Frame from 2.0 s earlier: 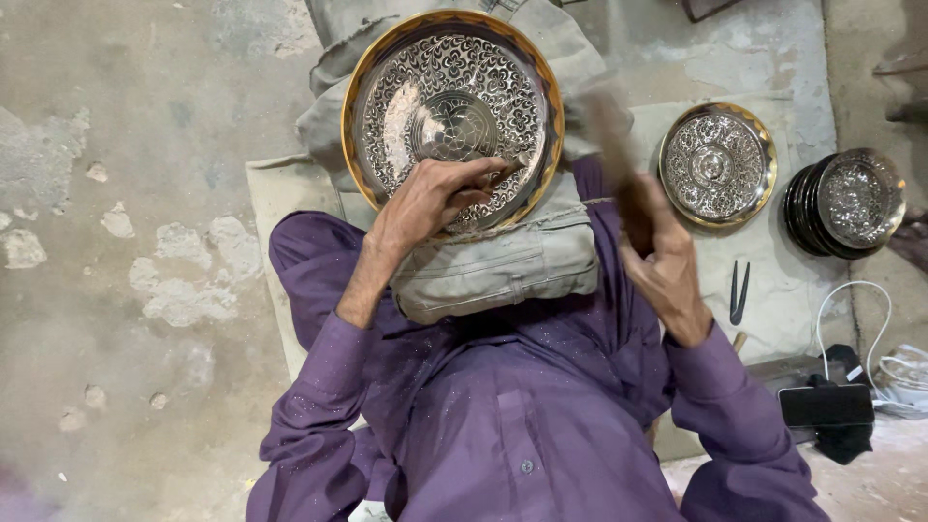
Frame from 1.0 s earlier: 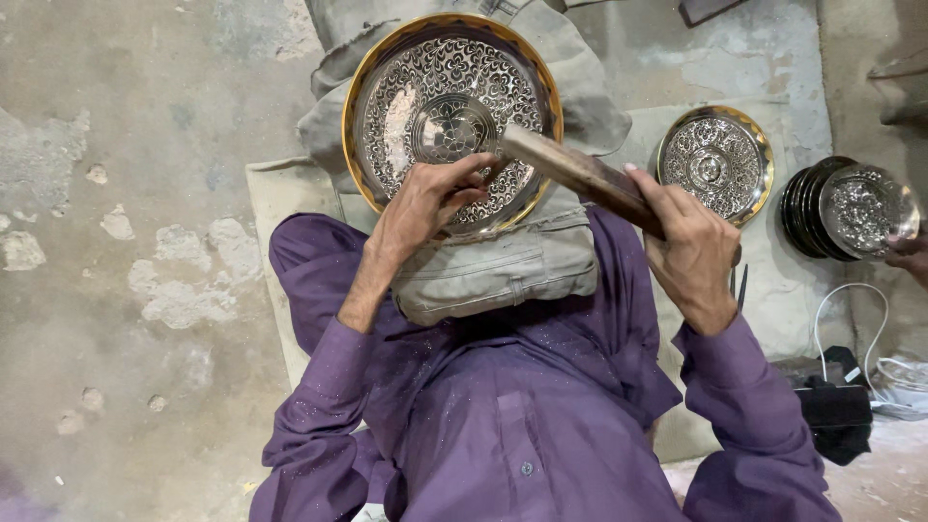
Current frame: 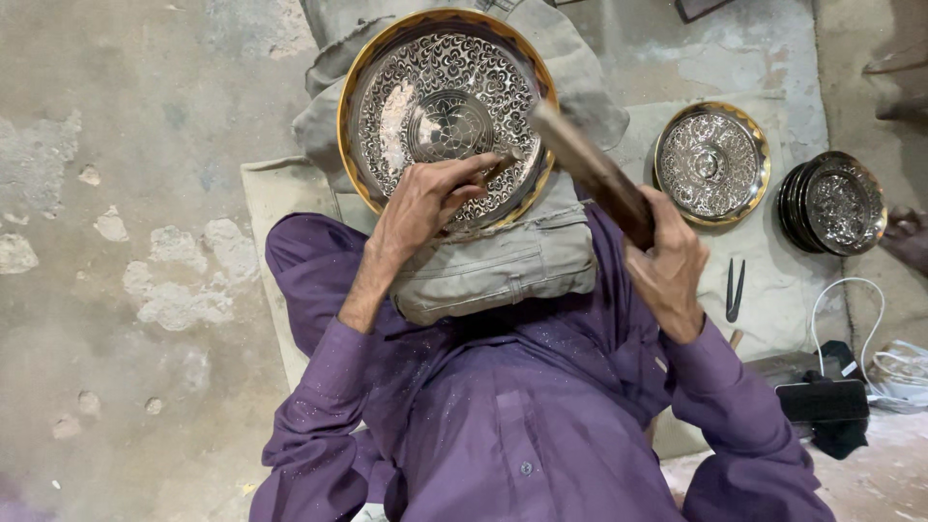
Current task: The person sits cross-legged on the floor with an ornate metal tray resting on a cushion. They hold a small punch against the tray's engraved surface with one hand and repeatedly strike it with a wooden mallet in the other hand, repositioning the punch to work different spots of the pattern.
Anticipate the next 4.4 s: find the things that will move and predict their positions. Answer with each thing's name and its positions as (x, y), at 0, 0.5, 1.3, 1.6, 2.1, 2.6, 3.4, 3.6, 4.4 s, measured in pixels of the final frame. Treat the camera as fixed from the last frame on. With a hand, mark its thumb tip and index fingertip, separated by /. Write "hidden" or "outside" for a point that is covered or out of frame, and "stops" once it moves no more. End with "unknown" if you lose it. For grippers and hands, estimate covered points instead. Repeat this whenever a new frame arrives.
wooden mallet stick: (597, 177) (611, 170) (599, 182) (593, 184) (592, 186) (625, 158) (670, 118) (573, 156) (626, 122)
right hand: (628, 228)/(636, 189) (626, 227)/(636, 193) (627, 230)/(625, 203) (635, 238)/(639, 196) (633, 237)/(636, 198) (606, 230)/(622, 215) (601, 194)/(624, 170) (613, 206)/(624, 175) (640, 199)/(637, 138)

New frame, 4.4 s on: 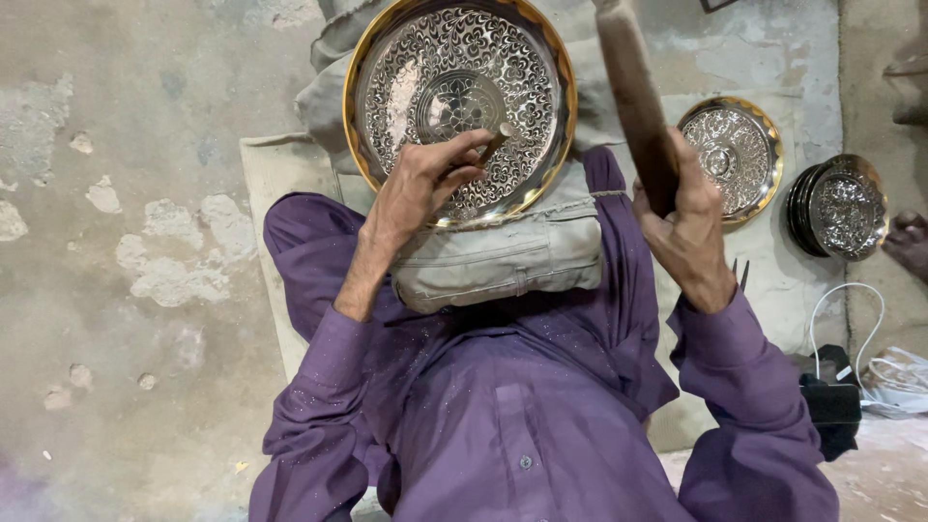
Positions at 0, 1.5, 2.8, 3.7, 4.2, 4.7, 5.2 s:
wooden mallet stick: (639, 113) (599, 155) (610, 132) (605, 139) (635, 95) (622, 97) (607, 122)
right hand: (648, 194)/(650, 130) (645, 207)/(649, 161) (627, 205)/(648, 145) (662, 194)/(641, 123) (661, 166)/(649, 100) (665, 178)/(642, 110) (665, 171)/(643, 112)

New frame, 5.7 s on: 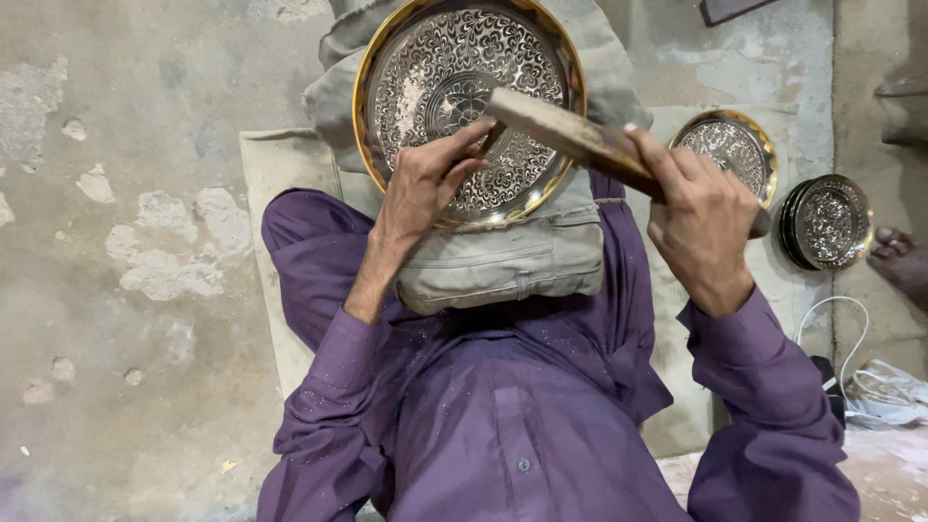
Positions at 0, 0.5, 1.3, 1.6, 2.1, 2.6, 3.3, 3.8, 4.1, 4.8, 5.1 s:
wooden mallet stick: (606, 151) (604, 146) (618, 118) (655, 111) (606, 114) (604, 74) (605, 124) (600, 95) (603, 76) (599, 94) (591, 96)
small metal punch: (492, 138) (493, 137) (497, 136) (498, 136) (464, 136) (466, 135) (467, 137) (460, 137) (462, 134) (465, 130) (467, 129)
left hand: (484, 163)/(487, 119) (484, 164)/(491, 121) (486, 164)/(494, 121) (486, 165)/(494, 121) (470, 162)/(463, 120) stops
right hand: (656, 177)/(646, 119) (657, 186)/(643, 123) (645, 183)/(653, 135) (654, 196)/(649, 143) (639, 182)/(651, 115) (638, 151)/(629, 71) (671, 137)/(632, 90) (663, 133)/(645, 71) (668, 131)/(637, 69) (661, 141)/(649, 74) (665, 142)/(622, 92)

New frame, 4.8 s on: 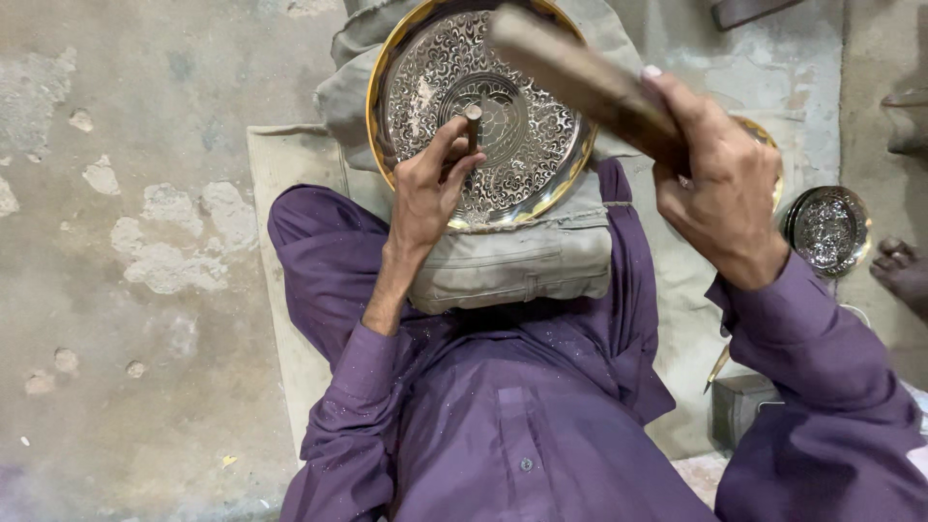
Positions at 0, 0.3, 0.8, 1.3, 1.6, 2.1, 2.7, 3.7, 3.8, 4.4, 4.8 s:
wooden mallet stick: (609, 97) (601, 99) (607, 131) (598, 126) (572, 108) (580, 114) (649, 167) (638, 138) (643, 133) (584, 65) (667, 58)
small metal punch: (473, 129) (475, 128) (477, 133) (477, 132) (479, 126) (462, 140) (332, 185) (328, 165) (329, 163) (357, 133) (356, 162)
left hand: (478, 157)/(468, 117) (479, 157)/(467, 117) (480, 157)/(468, 116) (482, 160)/(471, 117) (481, 160)/(471, 118) (463, 159)/(453, 122) (369, 195)/(333, 174) (361, 178)/(327, 156) (361, 175)/(328, 155) (383, 171)/(356, 124) (383, 203)/(361, 156)
right hand: (670, 146)/(661, 78) (673, 146)/(633, 95) (663, 148)/(635, 85) (660, 142)/(633, 91) (635, 132)/(621, 87) (639, 146)/(623, 96) (615, 202)/(621, 177) (617, 144)/(634, 125) (612, 153)/(628, 127) (565, 152)/(577, 119) (601, 130)/(621, 112)

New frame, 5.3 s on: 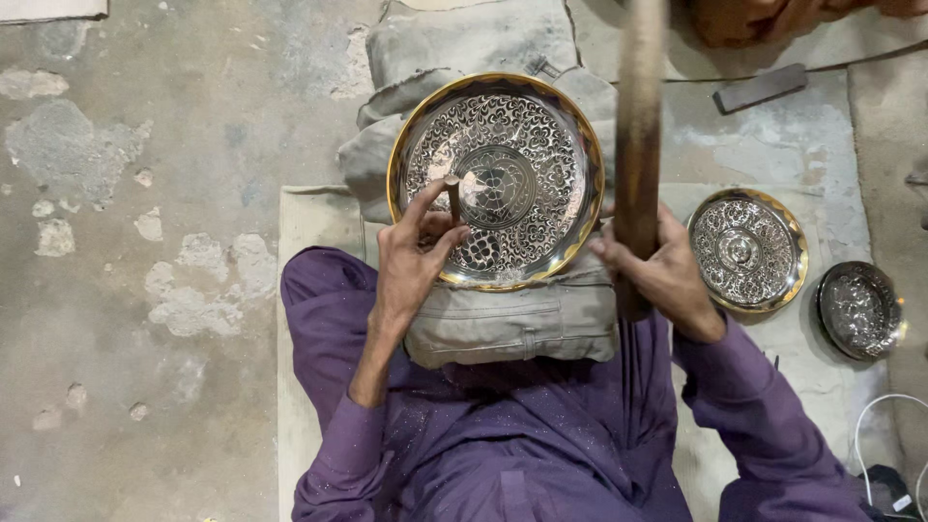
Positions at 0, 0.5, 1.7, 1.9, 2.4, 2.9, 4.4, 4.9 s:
wooden mallet stick: (638, 152) (562, 178) (558, 149) (587, 157) (573, 157) (560, 150) (581, 146) (628, 174)
left hand: (465, 228)/(447, 183) (465, 233)/(443, 198) (467, 234)/(443, 199) (465, 234)/(441, 199) (468, 236)/(444, 201) (472, 239)/(448, 202) (469, 242)/(461, 205) (475, 239)/(462, 197)
right hand: (597, 247)/(605, 210) (614, 219)/(596, 153) (606, 179)/(564, 113) (607, 162)/(558, 126) (596, 177)/(558, 120) (613, 192)/(577, 116) (644, 203)/(622, 126) (657, 183)/(611, 146)

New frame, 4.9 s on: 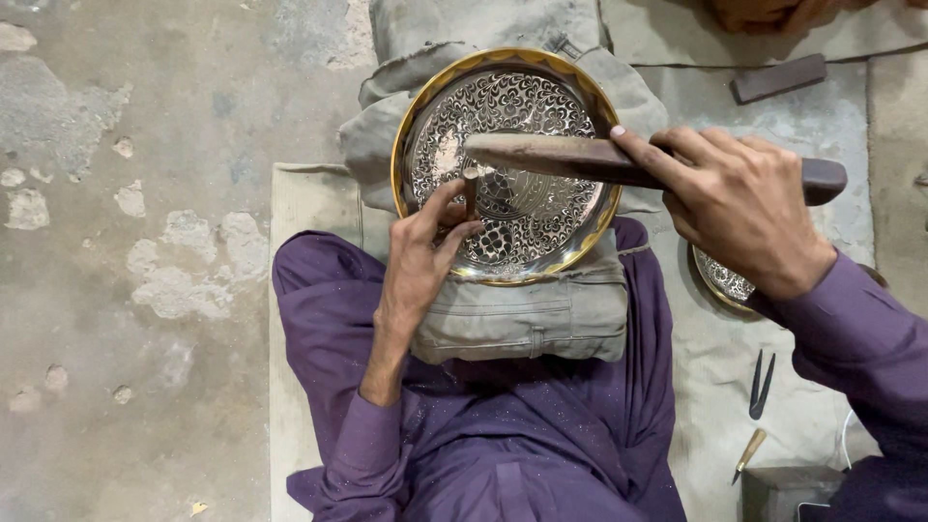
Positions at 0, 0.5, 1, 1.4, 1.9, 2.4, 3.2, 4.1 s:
wooden mallet stick: (638, 164) (633, 160) (635, 164) (612, 141) (611, 132) (612, 125) (638, 181) (631, 137)
small metal punch: (470, 193) (464, 196) (481, 199) (476, 195) (475, 194) (477, 196) (480, 201) (490, 194)
right hand: (667, 175)/(623, 134) (662, 168)/(608, 130) (667, 185)/(629, 130) (671, 198)/(661, 117) (665, 197)/(659, 109) (662, 196)/(660, 115) (663, 197)/(628, 152) (662, 199)/(676, 123)

